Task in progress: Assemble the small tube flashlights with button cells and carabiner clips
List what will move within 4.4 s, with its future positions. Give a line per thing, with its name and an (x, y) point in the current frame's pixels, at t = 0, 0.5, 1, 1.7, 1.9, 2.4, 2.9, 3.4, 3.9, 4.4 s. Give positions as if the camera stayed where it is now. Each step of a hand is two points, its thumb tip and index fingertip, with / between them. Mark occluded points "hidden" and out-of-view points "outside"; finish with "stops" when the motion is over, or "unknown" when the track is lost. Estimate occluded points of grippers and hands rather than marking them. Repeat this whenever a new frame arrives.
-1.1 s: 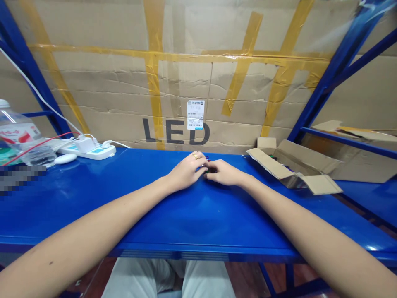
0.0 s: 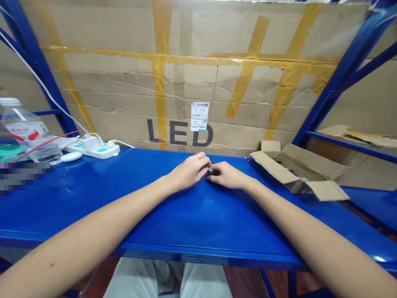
small green tube flashlight: (211, 171) (212, 172) (212, 171) (210, 171) (210, 172) (210, 168) (209, 162) (213, 164) (215, 165) (216, 168)
left hand: (207, 167)/(210, 170) (210, 168)/(214, 170) (211, 170)/(218, 171) (198, 172)/(201, 175) (205, 167)/(207, 167) (203, 165)/(209, 165) (201, 159)/(201, 157) (204, 161)/(203, 157) (208, 162)/(203, 159) (209, 163)/(204, 160)
right hand: (210, 177)/(211, 179) (211, 177)/(208, 179) (210, 177)/(207, 179) (207, 176)/(206, 177) (208, 176)/(204, 177) (209, 174)/(204, 173) (209, 166)/(199, 159) (211, 165)/(210, 165) (208, 165)/(212, 162) (206, 166)/(212, 166)

